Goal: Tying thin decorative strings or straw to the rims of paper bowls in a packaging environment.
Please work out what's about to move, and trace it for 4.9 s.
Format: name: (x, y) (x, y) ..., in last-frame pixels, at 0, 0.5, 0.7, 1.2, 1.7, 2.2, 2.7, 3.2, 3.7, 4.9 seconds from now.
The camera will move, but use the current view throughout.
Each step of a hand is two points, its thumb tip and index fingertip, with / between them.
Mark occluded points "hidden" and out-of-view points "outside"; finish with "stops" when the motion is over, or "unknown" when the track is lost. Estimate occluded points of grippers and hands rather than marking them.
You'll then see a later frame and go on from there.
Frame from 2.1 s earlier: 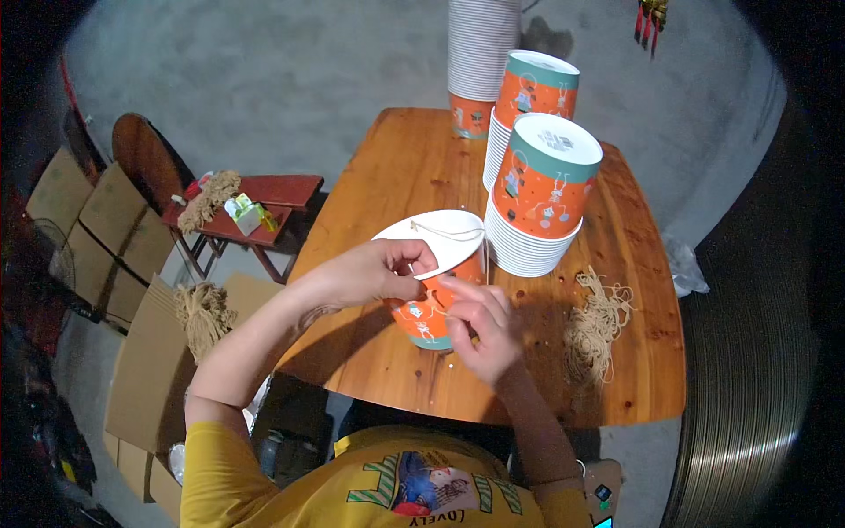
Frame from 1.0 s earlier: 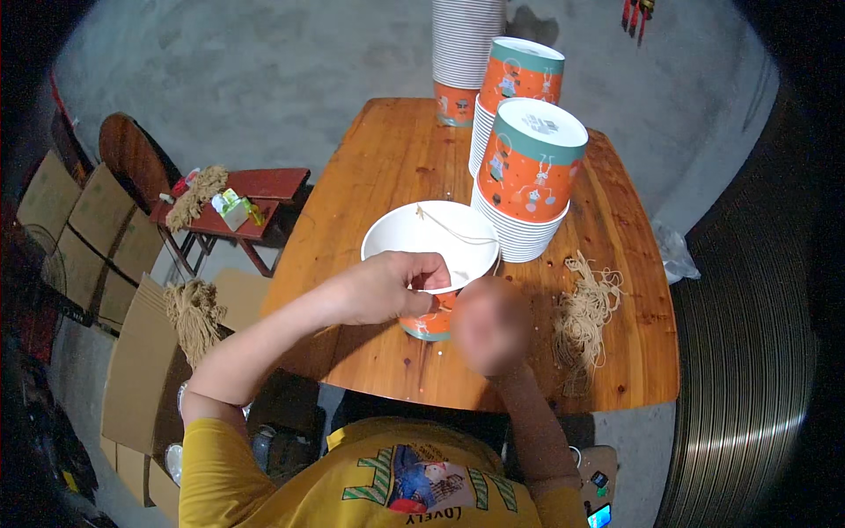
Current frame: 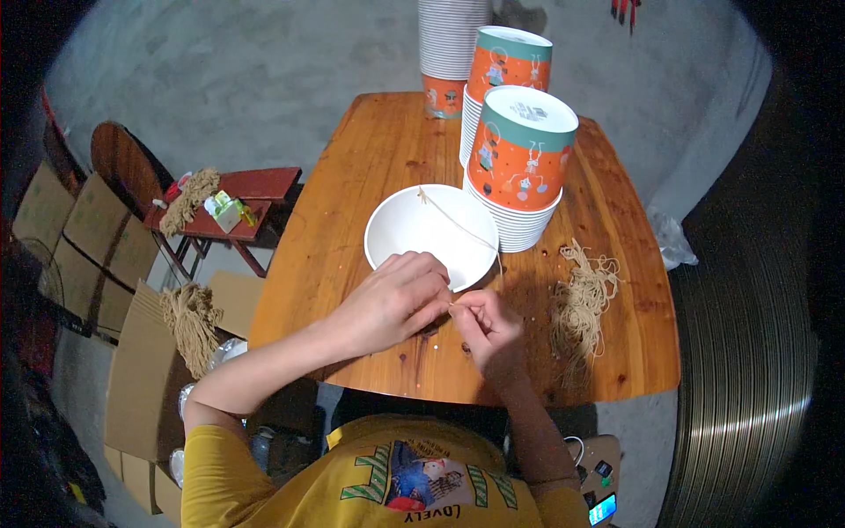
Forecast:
orange and teal paper bowl: (432, 243) (432, 242) (431, 243) (431, 242) (430, 241) (431, 241) (432, 238) (434, 238) (429, 242) (402, 244)
thin tan string: (495, 249) (495, 250) (495, 244) (494, 241) (495, 242) (494, 242) (495, 241) (496, 240) (492, 241) (456, 225)
left hand: (443, 309)/(437, 299) (440, 307)/(436, 297) (433, 299)/(429, 288) (437, 297)/(446, 278) (438, 297)/(447, 279) (444, 299)/(444, 281) (444, 302)/(449, 279) (440, 297)/(451, 271) (445, 271)/(442, 275) (435, 279)/(433, 275)
right hand: (456, 310)/(459, 312) (460, 311)/(463, 313) (463, 307)/(469, 309) (458, 299)/(467, 302) (458, 296)/(468, 300) (460, 293)/(468, 294) (459, 296)/(465, 297) (455, 293)/(463, 293) (451, 294)/(461, 293) (454, 287)/(457, 286)

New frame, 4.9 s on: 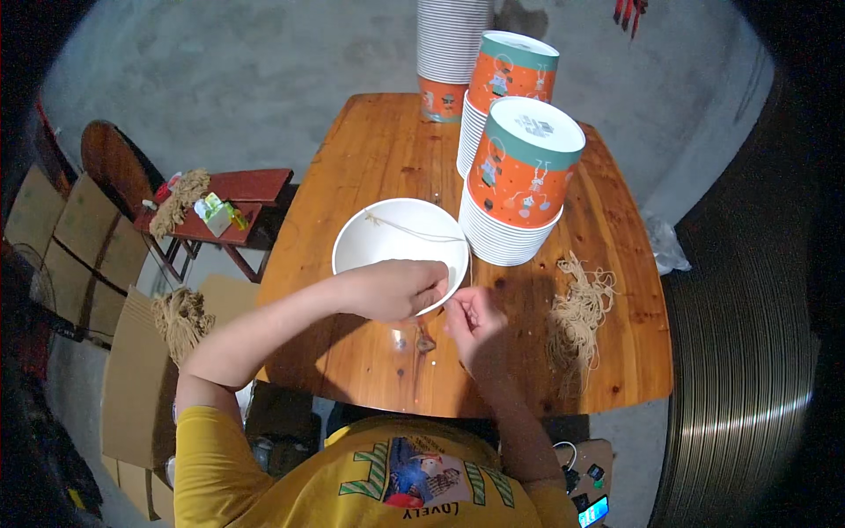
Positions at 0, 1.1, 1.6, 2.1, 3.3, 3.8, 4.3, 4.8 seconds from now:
orange and teal paper bowl: (400, 260) (405, 260) (405, 267) (402, 274) (407, 274) (410, 275) (407, 274) (411, 267)
thin tan string: (456, 240) (445, 258) (462, 262) (468, 279) (461, 269) (450, 281) (454, 290) (456, 283)
left hand: (434, 297)/(432, 292) (452, 284)/(455, 257) (457, 275)/(457, 274) (460, 289)/(457, 290) (462, 297)/(459, 301) (456, 295)/(460, 291) (452, 302)/(452, 282) (439, 299)/(450, 284)
right hand: (452, 303)/(456, 302) (457, 268)/(453, 274) (477, 265)/(476, 261) (479, 286)/(483, 273) (474, 303)/(482, 295) (457, 311)/(456, 312) (463, 302)/(468, 295) (460, 306)/(468, 299)

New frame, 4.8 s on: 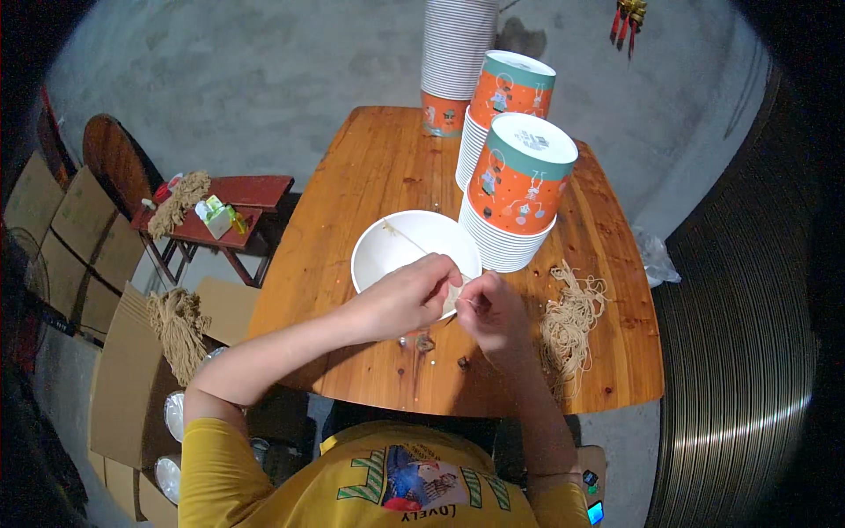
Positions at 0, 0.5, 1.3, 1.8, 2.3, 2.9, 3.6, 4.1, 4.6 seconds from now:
left hand: (441, 299)/(451, 285) (448, 300)/(445, 295) (450, 299)/(451, 277) (451, 295)/(446, 274) (451, 297)/(451, 283) (445, 299)/(441, 300) (450, 291)/(446, 285) stops

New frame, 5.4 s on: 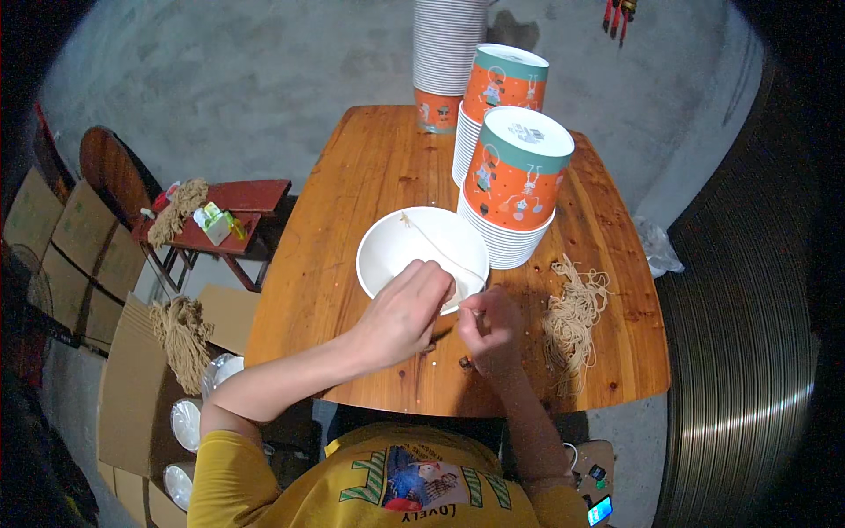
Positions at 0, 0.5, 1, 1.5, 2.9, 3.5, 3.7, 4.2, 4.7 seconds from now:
orange and teal paper bowl: (422, 263) (417, 261) (414, 275) (409, 274) (382, 180) stops
orange and teal paper bowl: (518, 169) (518, 169) (518, 169) (518, 169) (516, 168) (518, 142) (542, 113) (485, 237) (403, 261)
thin tan string: (470, 273) (465, 279) (437, 261) (437, 246) hidden hidden hidden hidden hidden
left hand: (438, 307)/(442, 293) (431, 305)/(429, 295) (417, 329)/(408, 322) (409, 306)/(401, 310) (338, 177)/(350, 175) (337, 193)/(342, 195) (376, 183)/(377, 175) (448, 263)/(444, 259) (426, 308)/(424, 302)
right hand: (465, 308)/(471, 305) (458, 323)/(460, 319) (440, 285)/(440, 278) (434, 272)/(437, 269) (550, 162)/(552, 154) (562, 134)/(565, 129) (600, 129)/(603, 121) (620, 291)/(619, 284) (614, 293)/(616, 292)

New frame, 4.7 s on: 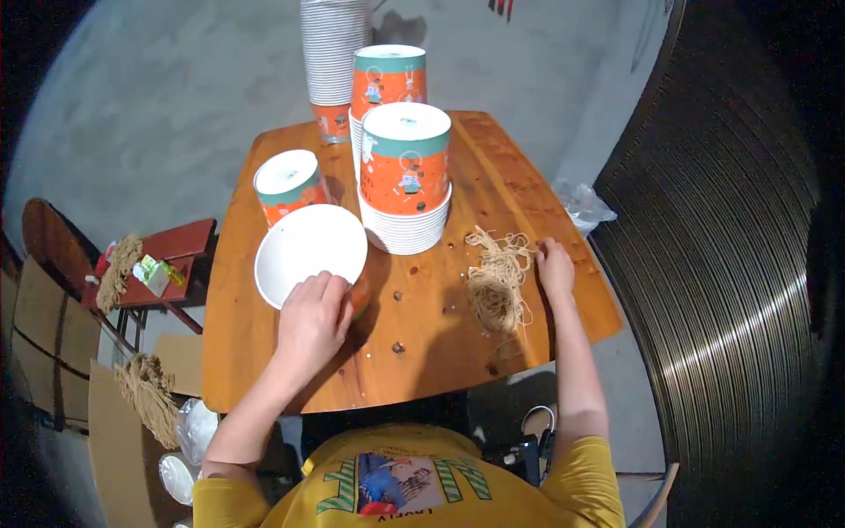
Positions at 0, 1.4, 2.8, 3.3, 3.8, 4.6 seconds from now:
thin tan string: (533, 251) (466, 273) (385, 291) (381, 308) (405, 301) (427, 279)
left hand: (345, 300)/(340, 294) (388, 294)/(388, 293) (376, 301)/(378, 287) (359, 299)/(358, 302) (372, 302)/(377, 296) (424, 291)/(417, 287)
right hand: (542, 251)/(544, 249) (443, 279)/(440, 275) (392, 287)/(393, 312) (397, 306)/(393, 315) (410, 291)/(407, 302) (492, 201)/(486, 206)

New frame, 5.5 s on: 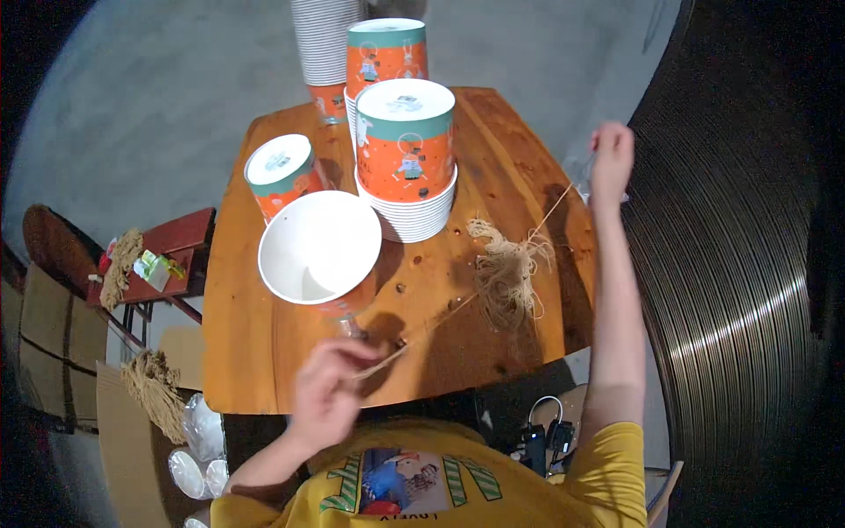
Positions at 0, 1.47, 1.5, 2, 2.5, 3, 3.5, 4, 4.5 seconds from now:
thin tan string: (429, 326) (365, 220) (371, 223) (424, 307) (449, 286) (435, 265) (372, 293) (350, 303) (336, 305)
left hand: (352, 374)/(353, 371) (176, 146)/(195, 150) (170, 156)/(191, 160) (473, 401)/(483, 389) (424, 275)/(424, 270) (419, 283)/(416, 288) (363, 299)/(365, 302) (341, 307)/(342, 306) (314, 301)/(316, 298)
right hand: (605, 126)/(601, 129) (449, 273)/(449, 274) (452, 268)/(452, 271) (461, 202)/(454, 205) (512, 226)/(505, 228) (441, 287)/(427, 269) (380, 301)/(371, 291) (364, 309)/(368, 314) (356, 308)/(357, 318)

